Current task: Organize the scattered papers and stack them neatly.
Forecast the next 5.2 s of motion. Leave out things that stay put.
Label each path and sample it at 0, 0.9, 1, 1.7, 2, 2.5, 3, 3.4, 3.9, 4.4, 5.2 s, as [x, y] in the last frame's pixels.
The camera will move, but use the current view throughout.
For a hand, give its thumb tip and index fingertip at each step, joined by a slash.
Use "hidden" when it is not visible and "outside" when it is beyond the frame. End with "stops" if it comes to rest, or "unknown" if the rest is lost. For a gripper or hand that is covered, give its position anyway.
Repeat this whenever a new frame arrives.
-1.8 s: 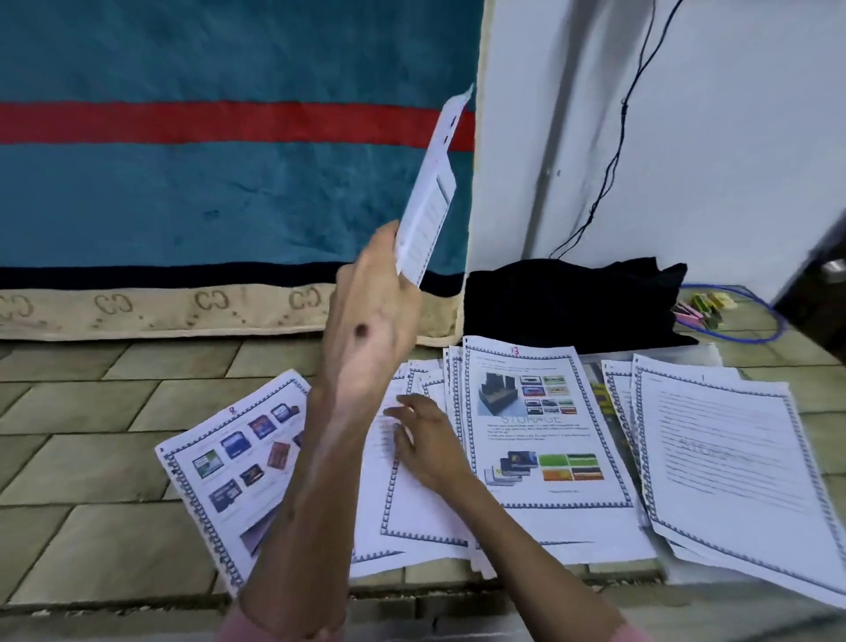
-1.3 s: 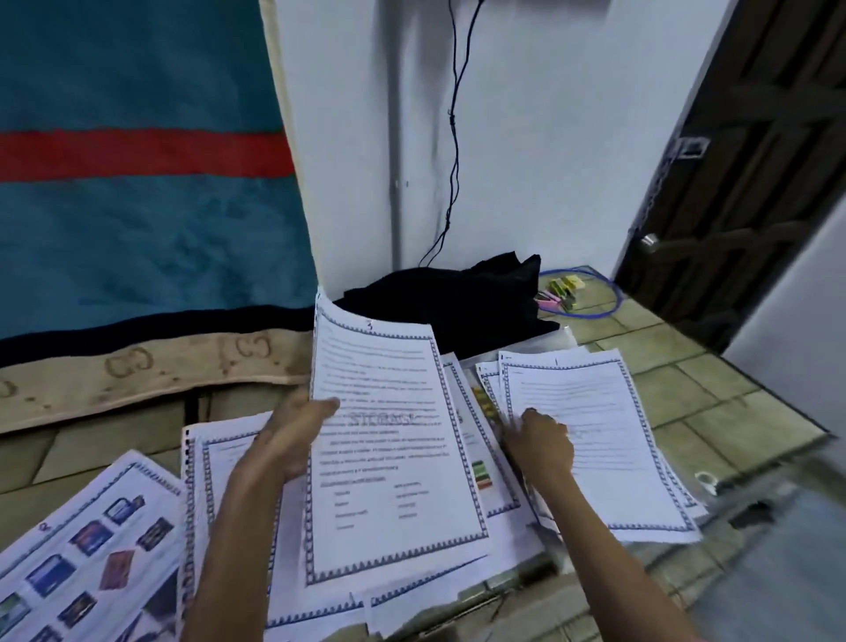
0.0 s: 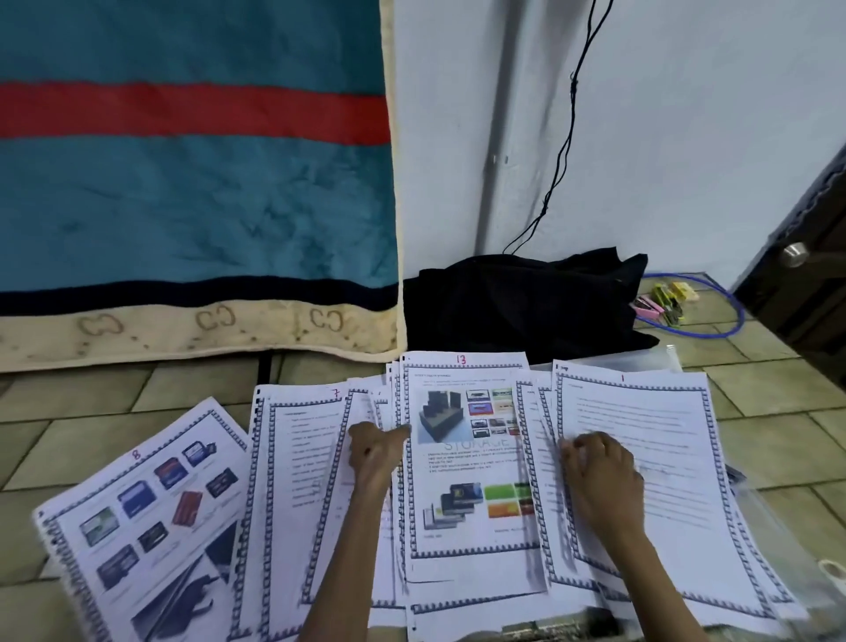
page 13 with colorful card pictures: [469, 463] [424, 495] [421, 495] [435, 484] [451, 496] [472, 517] [481, 534] [456, 515] [444, 495] [447, 530] [447, 530]
page 4 with hard drive picture: hidden hidden hidden hidden hidden [389, 509] [381, 491] [358, 494] [324, 479] [274, 370] [507, 364]
page 11 text sheet: hidden [342, 403] [342, 403] [351, 398] [380, 440] [455, 456] [451, 474] [429, 464] [411, 472] hidden hidden
left hand: [406, 425]/[385, 438] [351, 440]/[297, 410] [356, 448]/[325, 423] [358, 433]/[355, 429] [363, 424]/[393, 435] [370, 391]/[440, 421] [328, 460]/[315, 444] [304, 435]/[295, 440] [259, 419]/[260, 417] [229, 266]/[235, 242] [431, 299]/[454, 286]
right hand: [568, 442]/[577, 448] [537, 451]/[554, 429] [491, 466]/[502, 449] [515, 441]/[519, 435] [375, 442]/[399, 433] [427, 426]/[426, 424] [445, 439]/[484, 364] [429, 437]/[456, 362] [405, 447]/[428, 368] [491, 447]/[559, 406] [665, 432]/[650, 420]

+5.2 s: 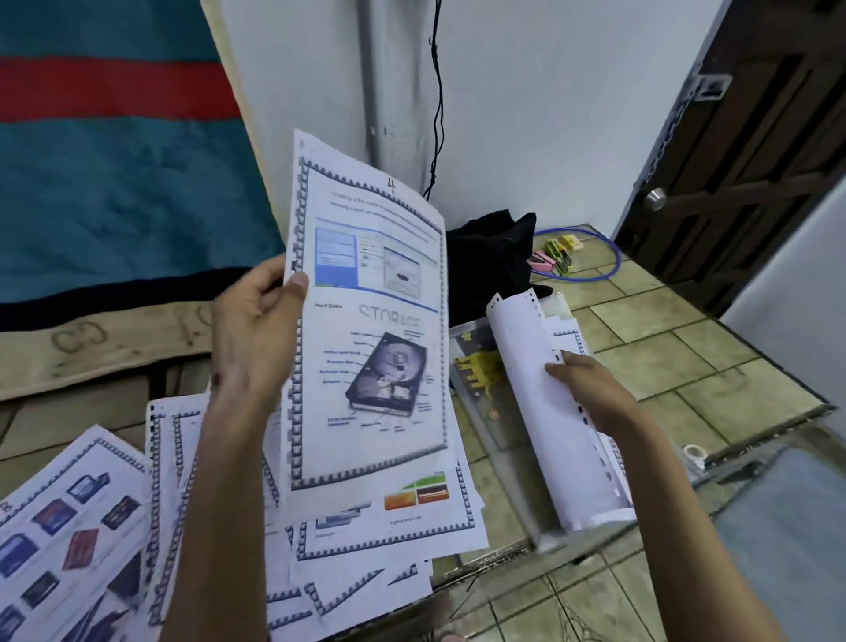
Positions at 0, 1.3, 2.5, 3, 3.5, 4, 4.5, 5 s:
stack of printed sheets with page 1 on top: [555, 410] [532, 414] stops
page 6 text sheet: hidden [214, 486] [293, 496] [329, 493] [344, 478] [354, 474] [359, 462] [369, 458]
left hand: [298, 275]/[317, 258] [268, 430]/[249, 421] [226, 433]/[226, 431] [275, 408]/[276, 406] [220, 446]/[237, 448] [205, 442]/[194, 446] [251, 429]/[249, 426] [190, 464]/[181, 489]
right hand: [550, 366]/[538, 358] [401, 406]/[409, 382] [351, 420]/[317, 410] [330, 396]/[374, 416] [352, 394]/[374, 425] [383, 405]/[392, 348] [354, 404]/[346, 393] [369, 401]/[359, 386]

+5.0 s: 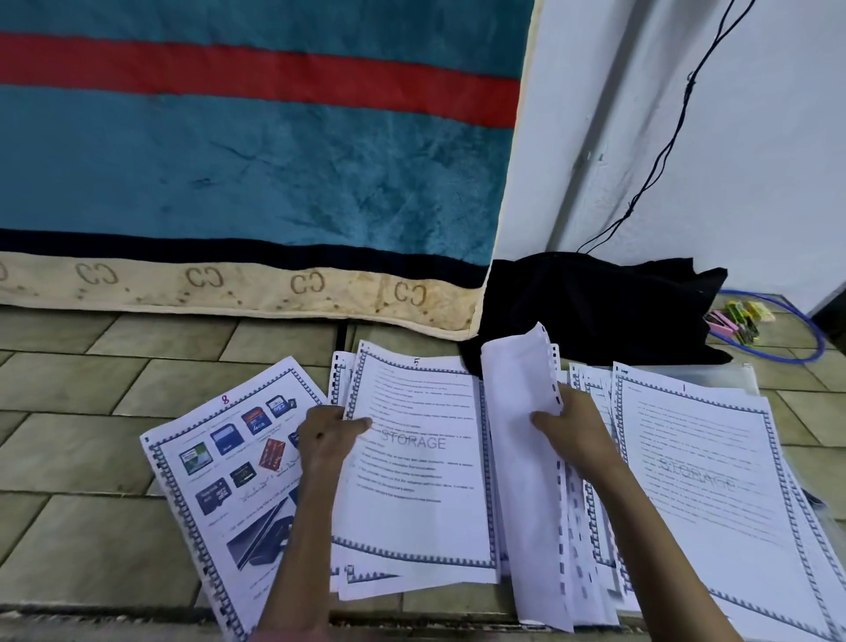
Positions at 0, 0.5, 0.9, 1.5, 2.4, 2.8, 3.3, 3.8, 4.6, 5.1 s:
stack of printed sheets with page 1 on top: [710, 490] [710, 490] [710, 490] [710, 490] [710, 490] [722, 500] [719, 495] [719, 493] [722, 499] [735, 515]
page 13 with colorful card pictures: [569, 507] [569, 507] [569, 507] [569, 507] [572, 482] [715, 524] stops
page 5 text sheet: hidden hidden [415, 460] [432, 465] [374, 316] [470, 410] [495, 472] [490, 472] [504, 481] [533, 501]
left hand: [369, 417]/[359, 435] [428, 395]/[448, 410] [382, 420]/[371, 404] [415, 360]/[428, 396] [344, 269]/[338, 261] [424, 360]/[417, 351] [451, 426]/[446, 413] [446, 427]/[444, 414] [457, 435]/[456, 424] [491, 451]/[488, 436]
right hand: [540, 416]/[529, 398] [486, 404]/[478, 400] [494, 405]/[486, 402] [468, 376]/[457, 388] [508, 410]/[527, 396] [611, 454]/[613, 476] [595, 462]/[604, 452] [611, 466]/[611, 473] [735, 462]/[736, 479] [590, 482]/[610, 452]

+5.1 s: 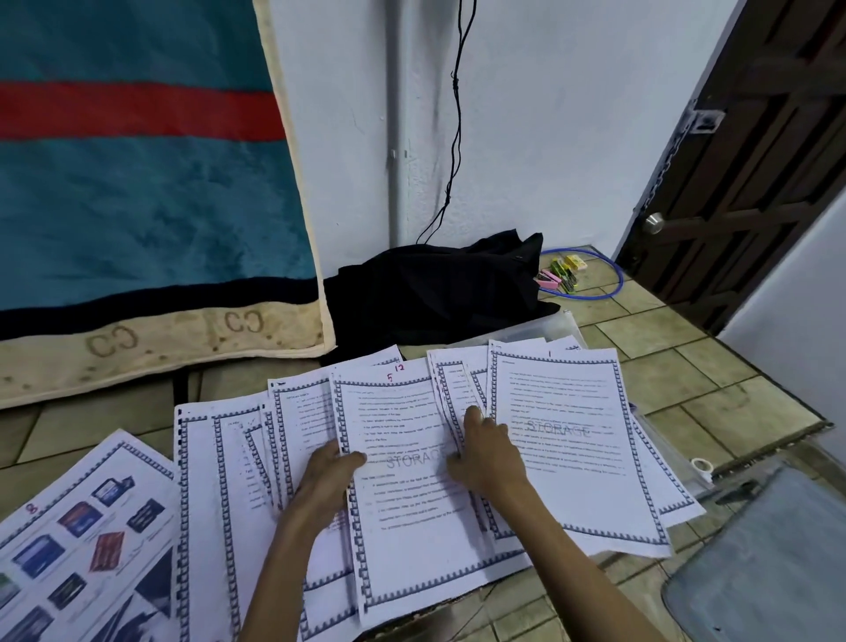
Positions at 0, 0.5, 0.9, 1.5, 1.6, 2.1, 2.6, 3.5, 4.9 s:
stack of printed sheets with page 1 on top: [571, 439] [481, 463] [471, 468] [523, 328] [530, 337] [457, 337] [400, 351] [430, 418] [464, 414]
page 5 text sheet: [412, 490] hidden hidden hidden hidden hidden hidden [315, 300] hidden
left hand: [362, 457]/[361, 442] [360, 416]/[378, 438] [420, 443]/[374, 434] [460, 364]/[451, 341] [470, 380]/[462, 361] [417, 397]/[400, 372] [379, 416]/[353, 401] [316, 406]/[310, 392] [326, 412]/[344, 395]
right hand: [458, 453]/[471, 420] [376, 446]/[387, 455] [522, 410]/[521, 442] [543, 344]/[550, 327] [541, 361]/[549, 341] [493, 416]/[498, 389] [427, 436]/[439, 409] [481, 402]/[471, 396] [504, 415]/[497, 405]

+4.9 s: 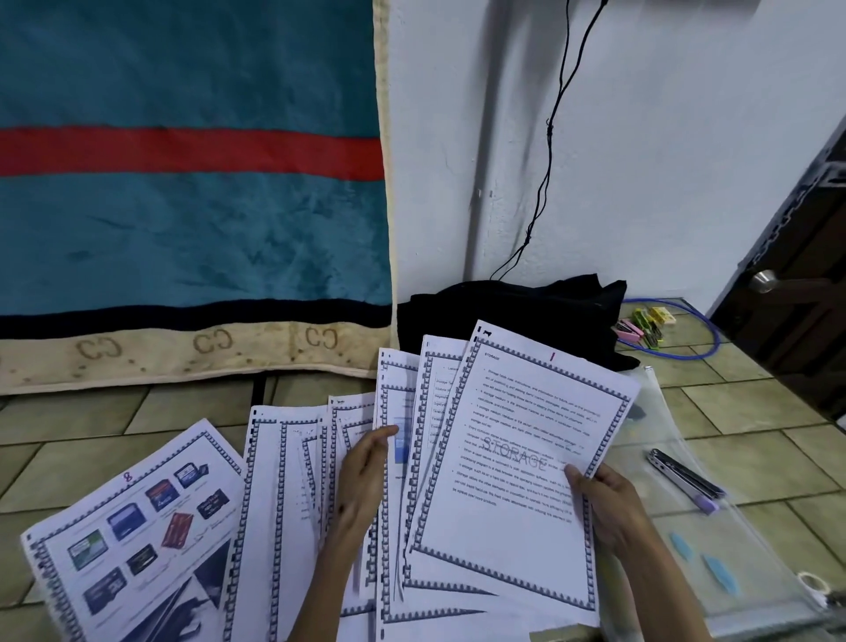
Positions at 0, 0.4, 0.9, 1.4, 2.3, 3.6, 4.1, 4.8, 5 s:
stack of printed sheets with page 1 on top: [522, 466] [497, 477] [507, 525] [497, 501] [516, 474] [469, 470] [476, 486] [465, 459] [474, 481]
page 3 text sheet: hidden hidden hidden hidden hidden [446, 358] [456, 350] [457, 375] [462, 350]
page 5 text sheet: hidden hidden [417, 360] [450, 347] [400, 327] [395, 340] stops
left hand: [383, 437]/[402, 423] [396, 442]/[397, 434] [396, 442]/[397, 437] [395, 442]/[416, 435] [370, 424]/[375, 426] [367, 432]/[369, 428] [368, 433]/[373, 430] [369, 440]/[375, 437] [368, 434]/[381, 435]
right hand: [565, 473]/[558, 460] [546, 471]/[542, 462] [530, 497]/[531, 488] [528, 477]/[522, 462] [557, 460]/[562, 446] [519, 474]/[530, 469] [509, 450]/[519, 429] [518, 465]/[523, 454] [513, 454]/[516, 433]

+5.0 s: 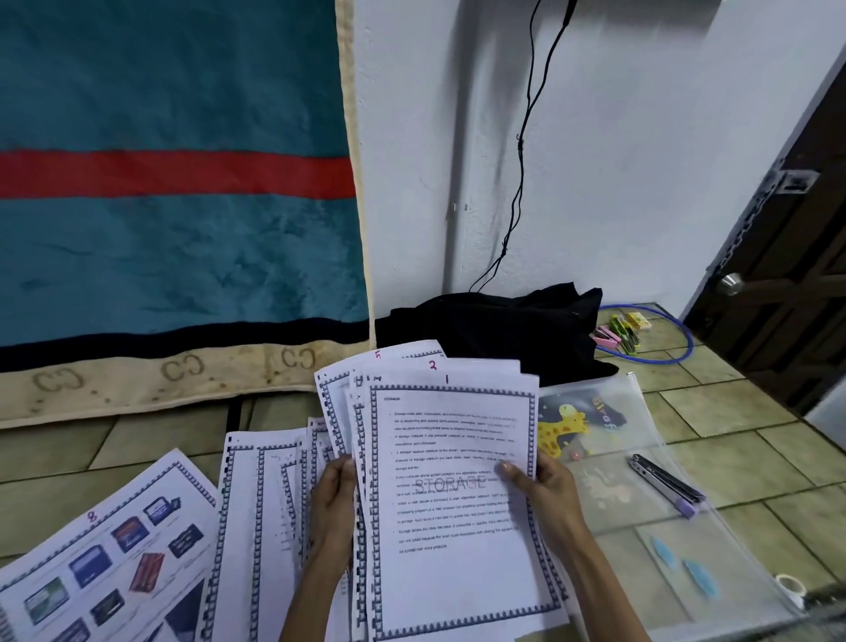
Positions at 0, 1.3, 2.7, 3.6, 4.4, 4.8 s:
stack of printed sheets with page 1 on top: [459, 500] [434, 395] [410, 414] [415, 413] [454, 498] [449, 536]
page 5 text sheet: [373, 357] [387, 242] hidden hidden hidden hidden
left hand: [349, 457]/[363, 457] [367, 404]/[356, 383] [393, 499]/[360, 477] [388, 511]/[363, 491] [363, 447]/[341, 431] [479, 388]/[477, 373]
right hand: [497, 470]/[499, 448] [481, 403]/[484, 390] [446, 496]/[455, 465] [464, 453]/[470, 431] [519, 342]/[530, 372] [489, 392]/[494, 421]

